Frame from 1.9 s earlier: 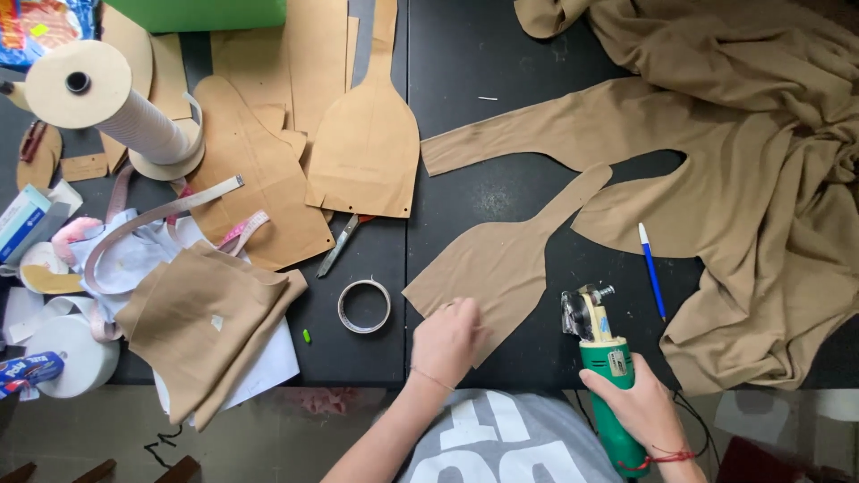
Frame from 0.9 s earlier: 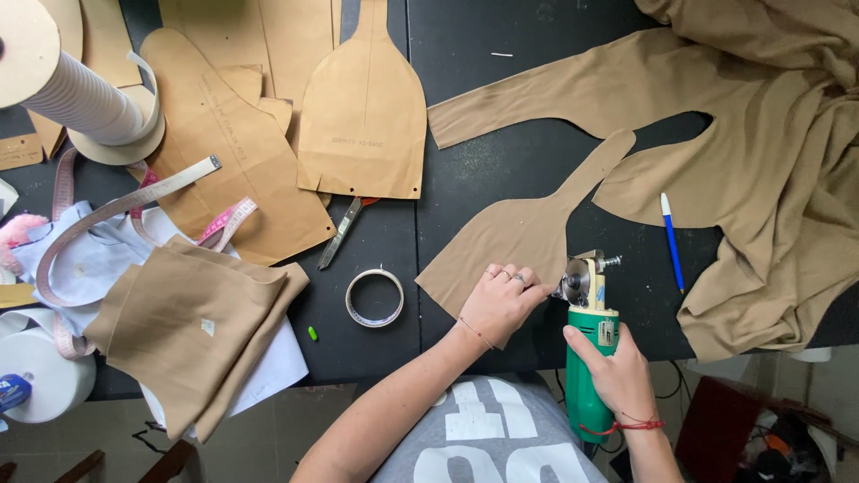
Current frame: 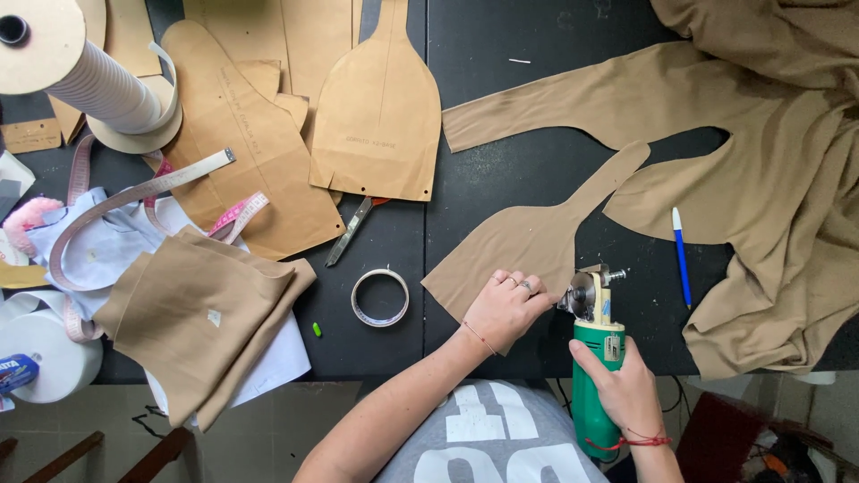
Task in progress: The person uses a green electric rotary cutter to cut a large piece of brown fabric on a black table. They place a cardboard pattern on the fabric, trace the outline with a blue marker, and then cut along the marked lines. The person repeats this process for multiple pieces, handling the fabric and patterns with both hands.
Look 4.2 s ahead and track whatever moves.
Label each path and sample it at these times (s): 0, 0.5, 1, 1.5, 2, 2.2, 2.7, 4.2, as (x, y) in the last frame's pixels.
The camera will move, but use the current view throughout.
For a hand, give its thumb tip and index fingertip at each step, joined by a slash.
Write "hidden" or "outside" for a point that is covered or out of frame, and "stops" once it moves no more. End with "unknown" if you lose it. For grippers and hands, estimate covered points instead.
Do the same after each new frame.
green electric rotary cutter: (597, 353) (603, 344) (626, 320) (638, 301) (566, 280) (535, 282) (454, 279) (426, 280)
paddle-shaped brown fabric piece: (514, 252) (515, 253) (512, 254) (524, 278) (356, 341) (218, 326) (200, 323) (200, 323)
large brown fabric: (778, 158) (778, 158) (778, 158) (778, 158) (778, 158) (778, 158) (778, 158) (774, 195)
blue pen with white cap: (682, 258) (682, 258) (682, 258) (682, 258) (682, 258) (682, 258) (682, 258) outside
left hand: (544, 298)/(554, 298) (543, 298)/(554, 298) (544, 275)/(544, 269) (548, 274)/(523, 263) (277, 414)/(270, 383) (124, 362)/(85, 350) (325, 270)/(311, 233) (660, 194)/(622, 146)
right hand: (577, 343)/(594, 348) (582, 335)/(600, 339) (605, 317)/(628, 323) (615, 323)/(669, 304) (549, 313)/(590, 285) (521, 320)/(558, 284) (435, 301)/(463, 252) outside

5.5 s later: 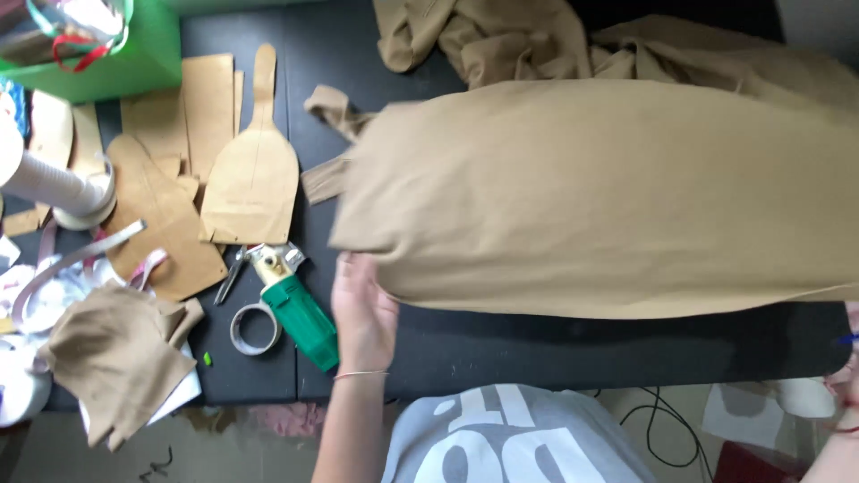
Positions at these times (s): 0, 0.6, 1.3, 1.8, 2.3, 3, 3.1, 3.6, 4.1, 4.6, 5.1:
large brown fabric: (604, 195) (589, 224) (576, 224) (553, 209) stops
blue pen with white cap: (847, 341) (791, 409) (619, 354) (583, 313) (590, 331) (605, 326) (605, 326) (601, 318) (619, 307) (449, 277) (407, 265)
paddle-shaped cardboard pattern: (252, 181) (252, 181) (252, 181) (249, 187) (481, 295) (470, 309) (471, 309) (469, 310) (468, 311) (470, 312) (460, 309)
left hand: (370, 261)/(360, 251) (406, 345)/(391, 329) (508, 309)/(502, 271) (318, 234)/(286, 217) (422, 344)/(425, 351) (407, 366)/(419, 369) (406, 366)/(419, 368) (399, 378)/(417, 366) (404, 355)/(415, 359) (465, 333)/(432, 274) (466, 332)/(430, 273)
right hand: (836, 299)/(840, 309) (784, 351)/(792, 347) (613, 377)/(634, 382) (581, 316)/(585, 319) (608, 292)/(573, 304) (643, 279)/(599, 301) (620, 288)/(599, 300) (588, 314)/(597, 307) (613, 298)/(620, 291) (458, 266)/(466, 261) (424, 260)/(421, 253)

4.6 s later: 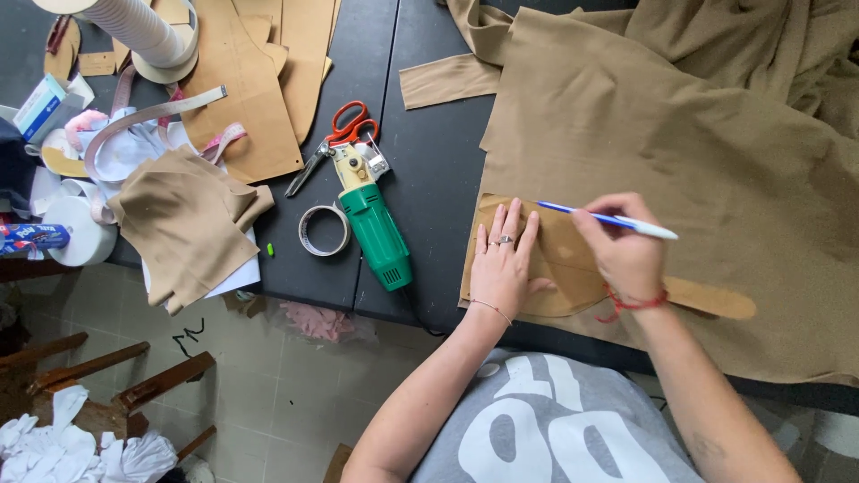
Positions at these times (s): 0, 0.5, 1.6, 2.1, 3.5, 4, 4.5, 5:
blue pen with white cap: (607, 219) (544, 197) (732, 301) (810, 342) (596, 321) (522, 314) (687, 307) (749, 277)
paddle-shaped cardboard pattern: (561, 264) (550, 259) (544, 256) (537, 252) (558, 263) (557, 256) (557, 259) (575, 197)
left hand: (552, 285)/(535, 214) (553, 284)/(532, 212) (619, 286)/(631, 284) (662, 288)/(676, 292) (520, 283)/(517, 279) (469, 289)/(479, 292) (488, 298)/(504, 293) (461, 245)/(478, 243)
right hand: (579, 210)/(591, 207) (533, 195)/(530, 187) (701, 295)/(702, 288) (777, 333)/(780, 324) (574, 321)/(568, 313) (515, 314)/(507, 308) (669, 304)/(660, 311) (668, 297)/(678, 292)

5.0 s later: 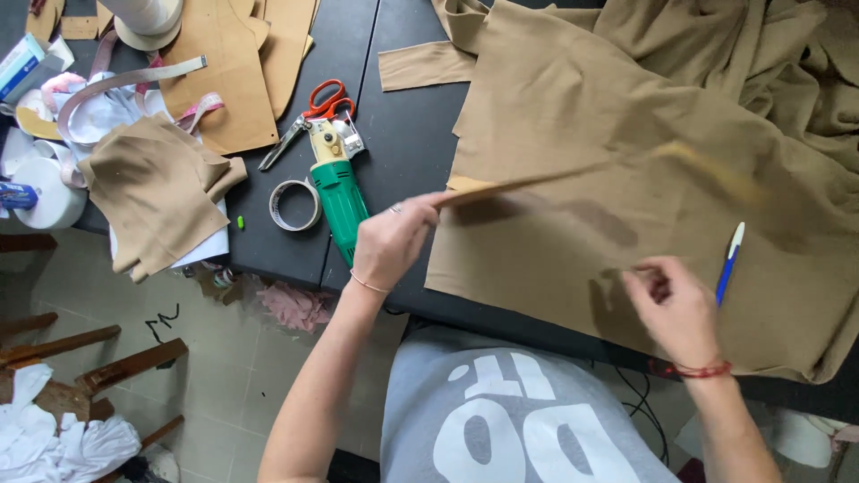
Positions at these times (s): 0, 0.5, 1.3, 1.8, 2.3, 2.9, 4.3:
green electric rotary cutter: (338, 188) (338, 180) (391, 342) (362, 321) (364, 303) (384, 301) (478, 348)
paddle-shaped cardboard pattern: (544, 181) (311, 11) (317, 84) stops
left hand: (424, 211)/(440, 210) (204, 71)/(229, 71) (399, 198)/(408, 210) (440, 240)/(440, 247) (435, 242)/(442, 250) (434, 245)/(439, 249) (439, 245)/(437, 238)
right hand: (624, 279)/(634, 275) (321, 221)/(349, 175) (366, 320)/(374, 321) (349, 283)/(359, 290) (350, 247)/(360, 258) (382, 249)/(392, 262) (480, 316)/(484, 325)

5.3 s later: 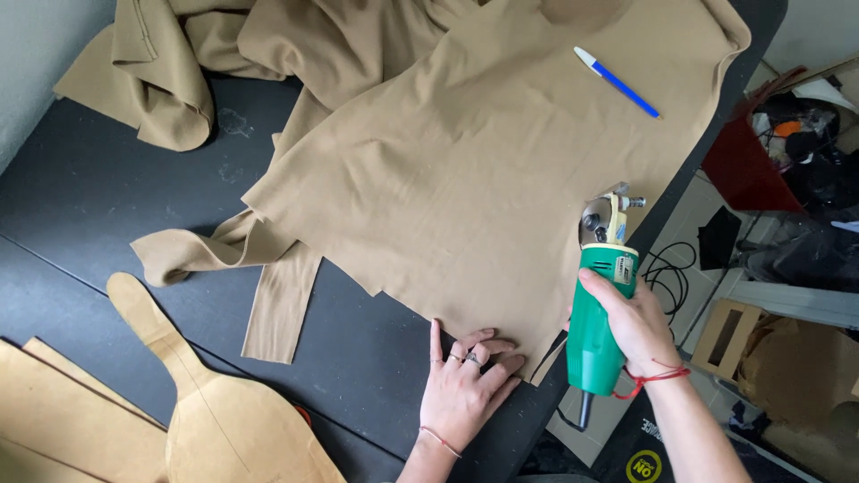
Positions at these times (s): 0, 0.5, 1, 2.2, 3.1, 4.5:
green electric rotary cutter: (603, 293) (611, 255) (634, 215) (740, 162) (718, 88) (641, 142)
left hand: (519, 372)/(518, 360) (517, 366)/(510, 362) (515, 364)/(499, 367) (536, 344)/(529, 337) (533, 351)/(521, 348) (527, 358)/(515, 358)
right hand: (583, 274)/(582, 289) (591, 229)/(585, 243) (613, 189)/(609, 210) (711, 167)/(723, 174) (724, 118)/(698, 106) (674, 163)/(617, 157)

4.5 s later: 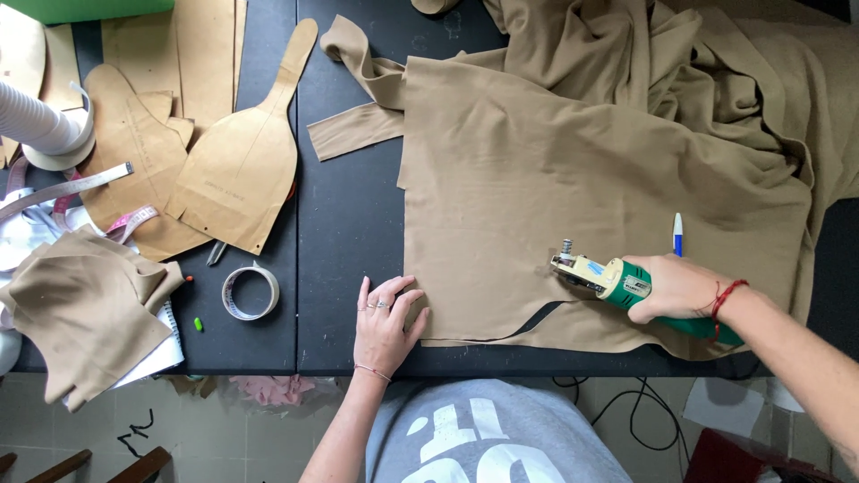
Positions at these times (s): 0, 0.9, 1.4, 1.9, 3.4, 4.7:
green electric rotary cutter: (638, 288) (579, 254) (533, 223) (469, 215) (465, 263) (658, 470)
large brown fabric: (611, 168) (611, 168) (611, 168) (611, 168) (611, 168) (627, 188)
paddle-shaped brown fabric piece: hidden hidden (475, 283) (475, 283) outside (113, 305)
left hand: (425, 307)/(419, 295) (421, 306)/(421, 290) (419, 307)/(418, 291) (415, 308)/(413, 288) outside (458, 322)/(452, 296)
right hand: (639, 318)/(616, 285) (571, 287)/(575, 263) (533, 257)/(527, 230) (470, 248)/(464, 220) (435, 290)/(463, 279) (636, 468)/(643, 464)

